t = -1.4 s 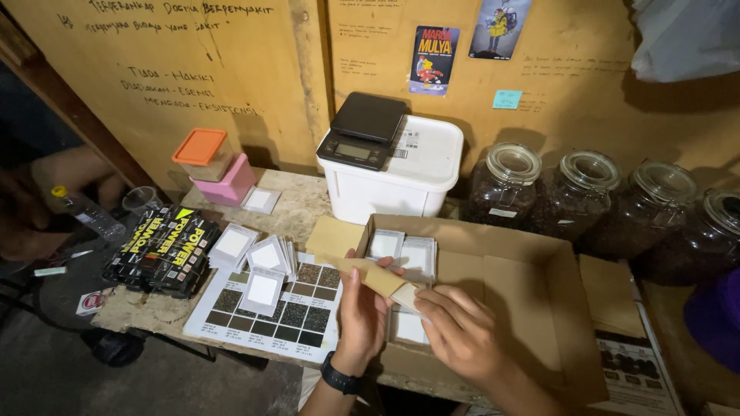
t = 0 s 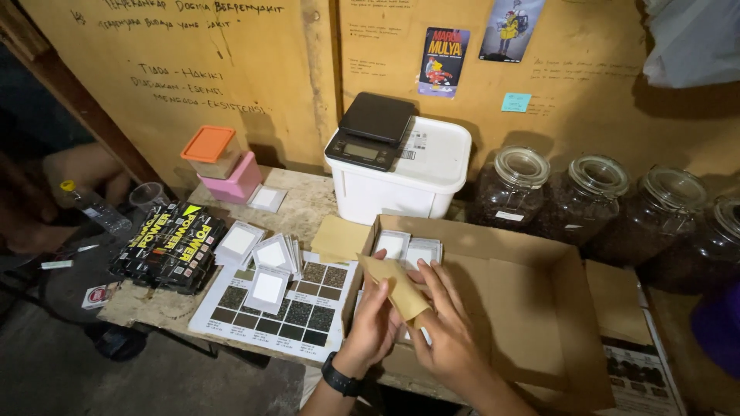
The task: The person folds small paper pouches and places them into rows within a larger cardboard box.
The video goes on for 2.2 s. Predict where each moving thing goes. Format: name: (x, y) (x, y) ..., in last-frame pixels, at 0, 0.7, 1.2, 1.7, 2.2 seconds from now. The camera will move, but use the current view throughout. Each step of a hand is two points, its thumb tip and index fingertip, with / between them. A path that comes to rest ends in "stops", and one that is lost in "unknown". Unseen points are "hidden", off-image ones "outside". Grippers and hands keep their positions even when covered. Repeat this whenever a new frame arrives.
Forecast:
tan paper pouch: (395, 287) (446, 286) (436, 287) (420, 297) (417, 290)
left hand: (385, 279)/(387, 252) (438, 317)/(439, 294) (443, 319)/(442, 295) (442, 319)/(440, 299) (429, 298)/(433, 289)
right hand: (412, 320)/(406, 281) (462, 293)/(476, 270) (454, 299)/(462, 316) (448, 313)/(451, 328) (433, 323)/(428, 325)

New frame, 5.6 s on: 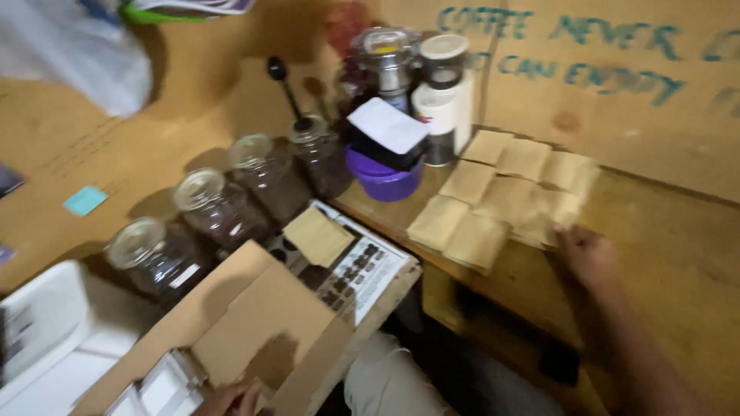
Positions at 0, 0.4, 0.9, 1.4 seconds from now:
tan paper pouch: (317, 236) (317, 236) (307, 223) (304, 219)
left hand: (260, 380)/(260, 371) (321, 258)/(325, 261) (323, 241)/(322, 230) (291, 224)/(284, 228)
right hand: (559, 229)/(568, 254) (578, 216)/(576, 249) (559, 218)/(564, 240) (589, 219)/(587, 234)

